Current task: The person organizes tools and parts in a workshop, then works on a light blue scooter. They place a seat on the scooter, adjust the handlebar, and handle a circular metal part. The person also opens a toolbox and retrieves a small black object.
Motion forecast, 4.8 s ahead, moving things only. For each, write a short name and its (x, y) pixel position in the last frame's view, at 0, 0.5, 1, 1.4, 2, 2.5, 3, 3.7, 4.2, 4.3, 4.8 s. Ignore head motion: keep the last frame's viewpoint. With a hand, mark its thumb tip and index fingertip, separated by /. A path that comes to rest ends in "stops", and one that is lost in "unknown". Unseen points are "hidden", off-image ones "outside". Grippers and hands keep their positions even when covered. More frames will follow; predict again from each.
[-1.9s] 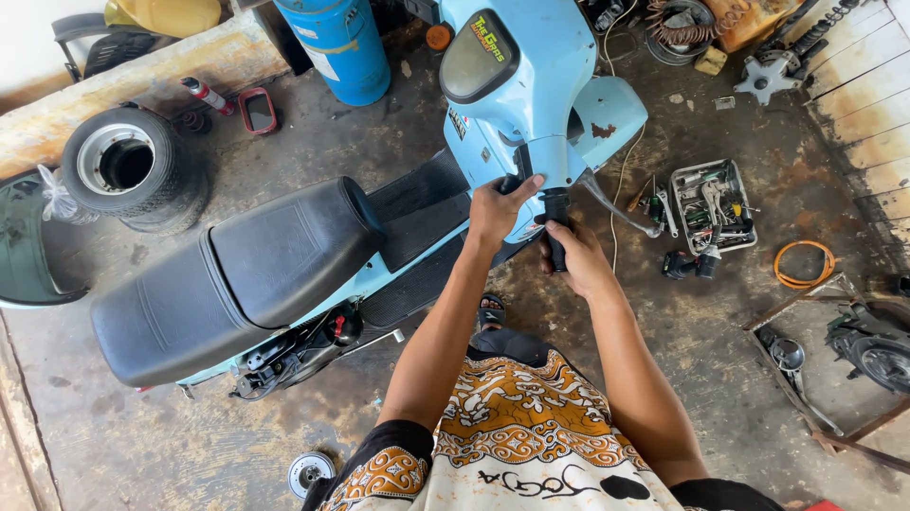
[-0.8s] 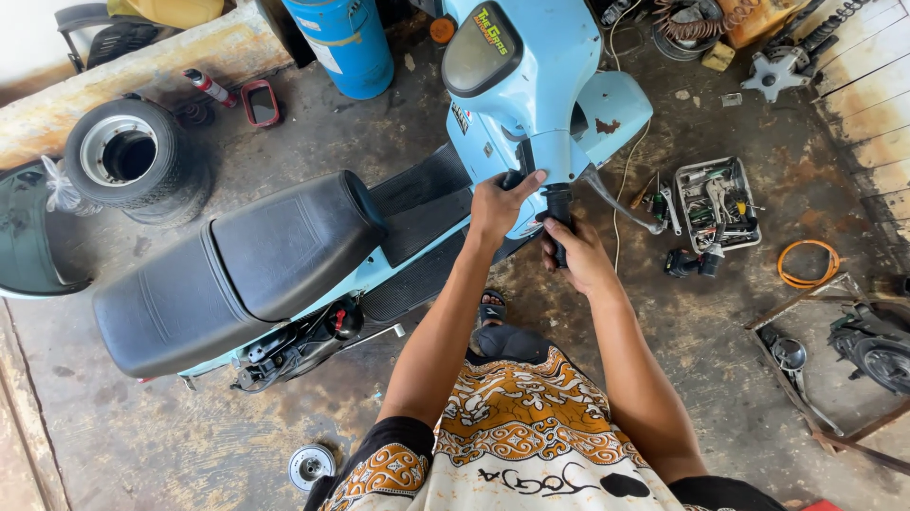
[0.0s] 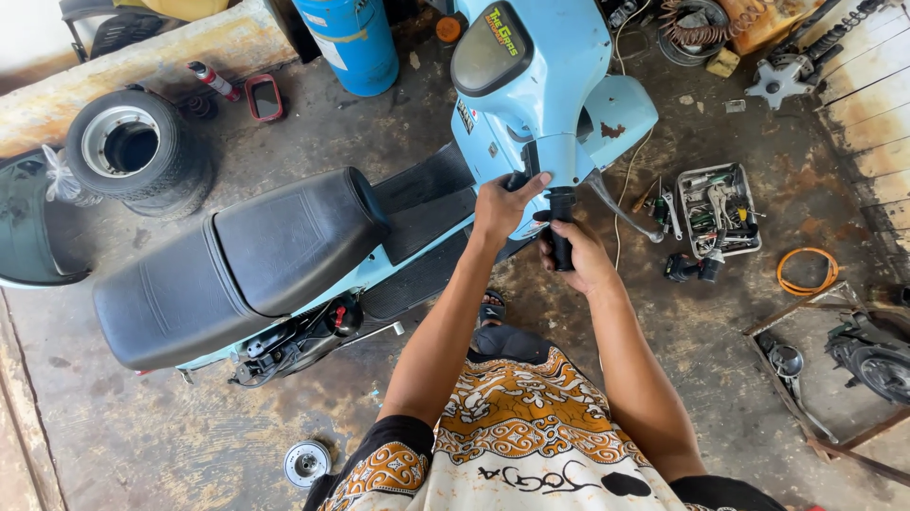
light blue scooter handlebar: (535, 58) (536, 59) (535, 59) (535, 59) (538, 61) (539, 60) (541, 61) (539, 62) (526, 52) (520, 44) (510, 38)
small black tool: (518, 180) (518, 182) (518, 181) (519, 180) (520, 182) (522, 183) (523, 183) (522, 182) (553, 152) (560, 141) (581, 113)
left hand: (543, 174)/(528, 189) (545, 175)/(530, 194) (544, 174)/(530, 193) (545, 174)/(530, 194) (548, 174)/(533, 195) (549, 174)/(535, 194) (551, 174)/(536, 193) (551, 173)/(534, 198) (586, 140)/(570, 175) (595, 129)/(579, 163) (574, 104)/(566, 132)
right hand: (555, 222)/(550, 223) (557, 223)/(549, 221) (557, 221)/(548, 219) (559, 221)/(551, 219) (561, 222)/(555, 220) (561, 222)/(558, 221) (558, 222)/(559, 223) (580, 218)/(561, 222) (672, 213)/(608, 199) (673, 216)/(610, 198) (648, 197)/(605, 193)

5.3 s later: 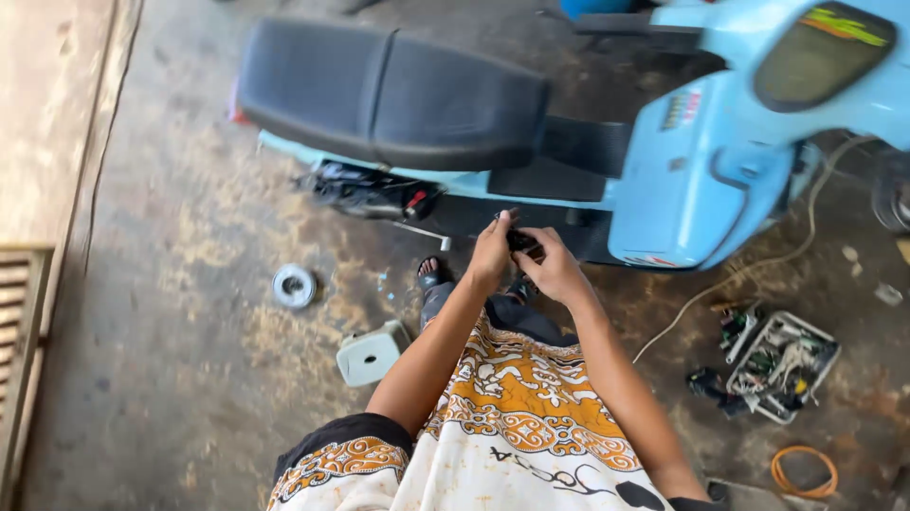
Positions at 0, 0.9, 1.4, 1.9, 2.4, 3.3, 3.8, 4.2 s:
small black tool: (519, 240) (399, 220) (398, 214) (395, 205) stops
left hand: (508, 210)/(518, 212) (359, 200)/(356, 204) (373, 195)/(373, 197) (372, 195)/(376, 193) (375, 192)/(377, 190) stops
right hand: (516, 259)/(518, 233) (393, 232)/(405, 228) (390, 224)/(400, 223) (386, 217)/(394, 216) (389, 216)/(397, 216) stops

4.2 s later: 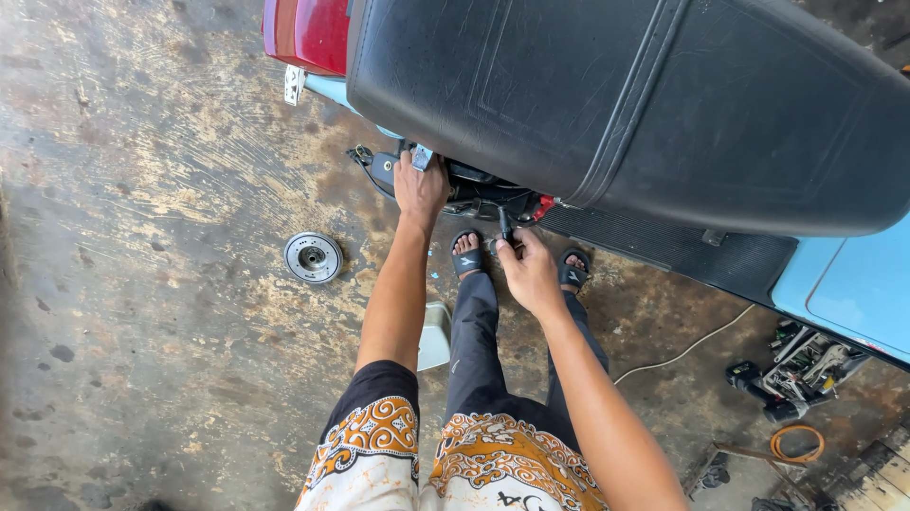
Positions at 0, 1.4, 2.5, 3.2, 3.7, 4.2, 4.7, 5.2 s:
small black tool: (506, 229) (508, 229) (507, 229) (510, 226) (564, 254) (560, 300) (621, 370) (629, 405)
left hand: (443, 160)/(436, 164) (441, 161)/(431, 162) (441, 156)/(434, 162) (440, 166)/(429, 175) (437, 279)/(435, 289) (573, 309)/(566, 298) (636, 380)/(614, 357) (629, 401)/(610, 373)
right hand: (500, 246)/(499, 244) (500, 245)/(500, 243) (499, 247)/(500, 246) (505, 244)/(505, 244) (554, 269)/(555, 267) (550, 305)/(557, 285) (621, 369)/(616, 350) (632, 425)/(623, 398)

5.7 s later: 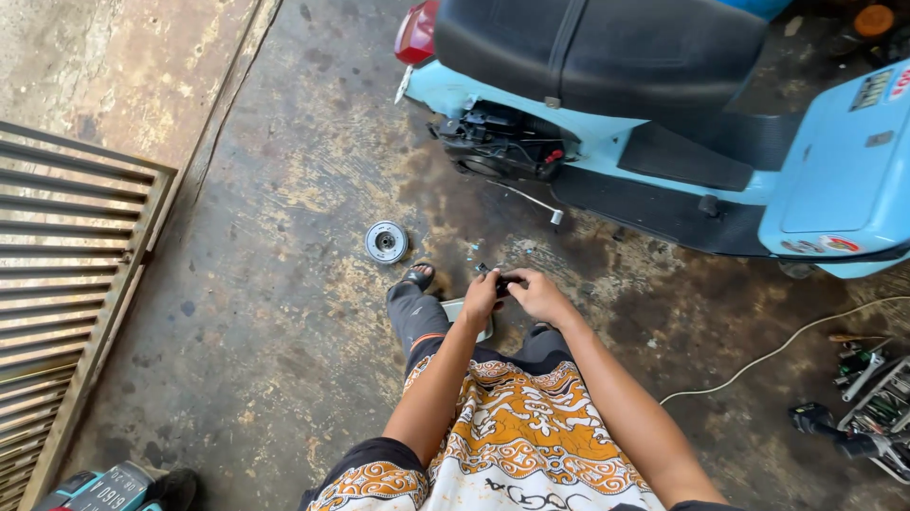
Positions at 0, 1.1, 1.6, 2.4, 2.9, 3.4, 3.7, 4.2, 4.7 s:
round metal finned flywheel: (385, 241) (385, 241) (385, 241) (385, 241) (385, 241) (385, 241) (395, 248) (400, 257) (507, 271)
small black tool: (496, 281) (427, 232) (454, 165) (451, 163) (444, 176) (374, 257) (375, 256) (373, 256) (486, 236)
left hand: (497, 268)/(497, 275) (430, 229)/(437, 236) (459, 159)/(469, 168) (455, 157)/(465, 164) (448, 171)/(458, 175) (378, 259)/(376, 256) (381, 260)/(371, 254) (374, 260)/(378, 261) (480, 248)/(492, 232)
right hand: (511, 284)/(502, 277) (464, 187)/(468, 187) (493, 126)/(495, 125) (497, 129)/(499, 130) (498, 127)/(501, 126) (418, 242)/(428, 239) (406, 249)/(424, 242) (414, 259)/(433, 257) (517, 286)/(542, 296)

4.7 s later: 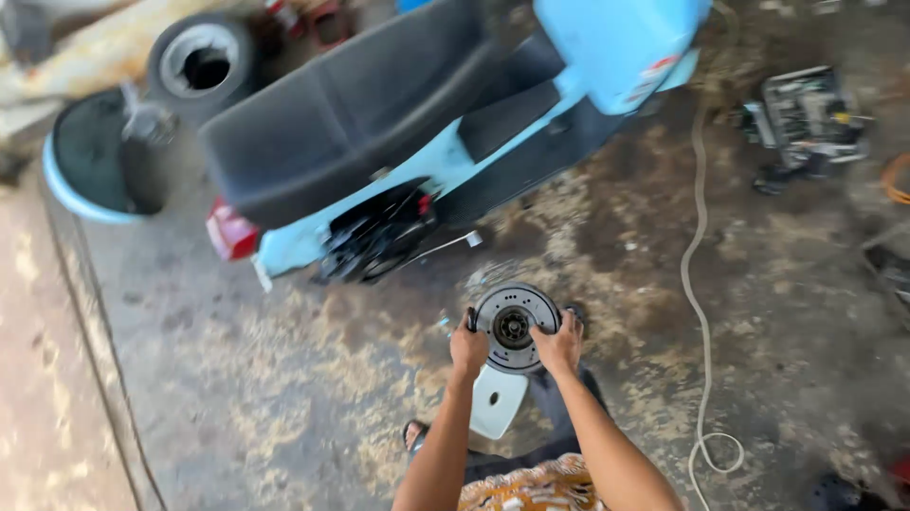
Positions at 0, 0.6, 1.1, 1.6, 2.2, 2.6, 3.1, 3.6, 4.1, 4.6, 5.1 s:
round metal finned flywheel: (515, 328) (749, 222) (861, 77) outside outside outside outside outside outside outside outside
small black tool: (471, 319) (670, 198) (768, 67) outside outside outside outside outside outside outside outside
left hand: (477, 334)/(471, 312) (684, 215)/(666, 212) (788, 68)/(756, 81) outside/(781, 4) outside outside outside outside outside outside outside
right hand: (534, 330)/(558, 317) (788, 226)/(815, 221) (906, 63)/outside outside outside outside outside outside outside outside outside

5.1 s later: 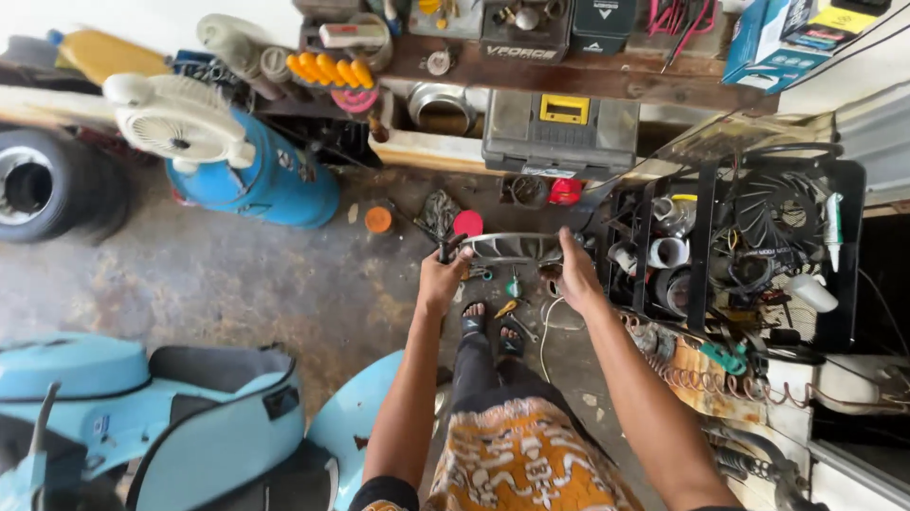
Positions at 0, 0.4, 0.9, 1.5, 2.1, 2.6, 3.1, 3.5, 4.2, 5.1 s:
round metal finned flywheel: (510, 247) (470, 189) (428, 151) (421, 158) (419, 162) (409, 157) (430, 135) stops
small black tool: (446, 251) (413, 187) (390, 154) (388, 153) (389, 156) (383, 155) (376, 145) (463, 114) (577, 66) outside
left hand: (474, 248)/(469, 248) (434, 182)/(430, 195) (402, 148)/(394, 152) (397, 148)/(391, 157) (395, 151)/(390, 161) (389, 151)/(383, 157) (370, 131)/(387, 121) (457, 89)/(471, 96) (562, 65)/(572, 73) outside
right hand: (558, 225)/(547, 232) (502, 169)/(511, 180) (440, 124)/(448, 137) (433, 146)/(433, 155) (433, 149)/(432, 162) (427, 143)/(429, 153) (413, 147)/(407, 128) (459, 124)/(462, 109) (586, 68)/(595, 64) outside

